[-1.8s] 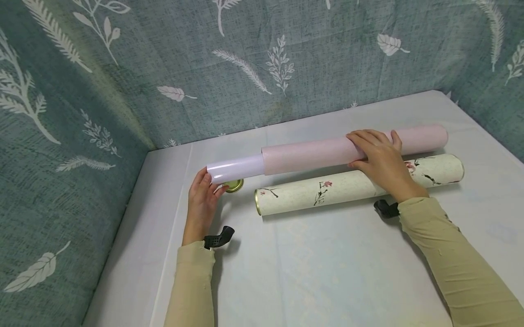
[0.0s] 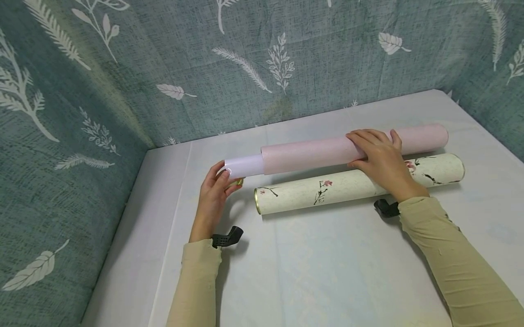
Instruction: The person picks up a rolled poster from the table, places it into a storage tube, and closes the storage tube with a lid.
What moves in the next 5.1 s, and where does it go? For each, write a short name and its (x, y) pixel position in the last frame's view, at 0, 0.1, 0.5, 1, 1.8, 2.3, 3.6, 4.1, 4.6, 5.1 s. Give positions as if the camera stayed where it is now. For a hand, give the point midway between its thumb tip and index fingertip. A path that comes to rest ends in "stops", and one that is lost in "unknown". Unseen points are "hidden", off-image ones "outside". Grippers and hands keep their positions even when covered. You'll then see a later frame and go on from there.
rolled white poster: (244, 166) (245, 166) (247, 166) (250, 166) (253, 167) (254, 167) (257, 163) (258, 166) stops
left hand: (222, 166) (223, 167) (228, 167) (230, 166) (235, 166) (238, 167) (242, 165) (244, 168) (246, 167) (250, 168)

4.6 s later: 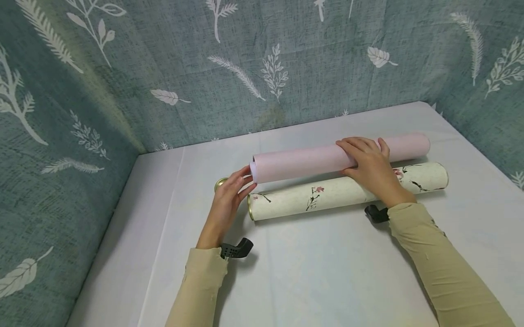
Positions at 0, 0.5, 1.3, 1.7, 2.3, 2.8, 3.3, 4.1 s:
left hand: (240, 172) (244, 173) (248, 174) (249, 175) (227, 174) (217, 175) (216, 176) (226, 182)

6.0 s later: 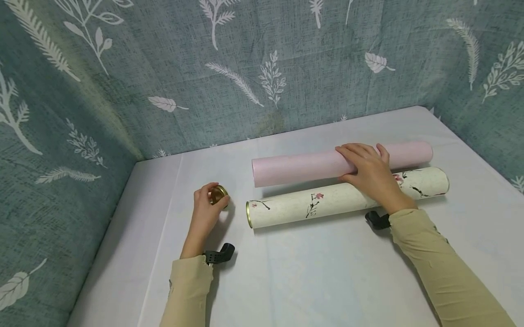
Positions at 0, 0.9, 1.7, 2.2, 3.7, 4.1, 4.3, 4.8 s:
gold metal lid: (218, 196) (219, 194) (221, 191) (219, 192) (232, 181) (243, 177) (248, 174) (248, 174)
left hand: (218, 190) (217, 191) (218, 196) (216, 188) (228, 176) (238, 172) (242, 169) (242, 169)

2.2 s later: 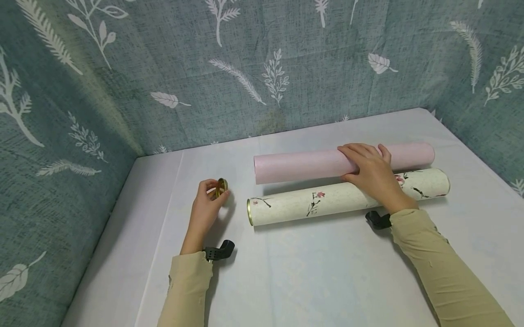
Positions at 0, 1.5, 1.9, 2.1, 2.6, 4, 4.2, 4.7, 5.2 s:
gold metal lid: (220, 189) (234, 178) (245, 175) (250, 171) (250, 172) (253, 171) stops
left hand: (217, 186) (230, 173) (240, 169) (244, 166) (245, 167) (247, 164) (247, 165) (249, 167) (250, 169)

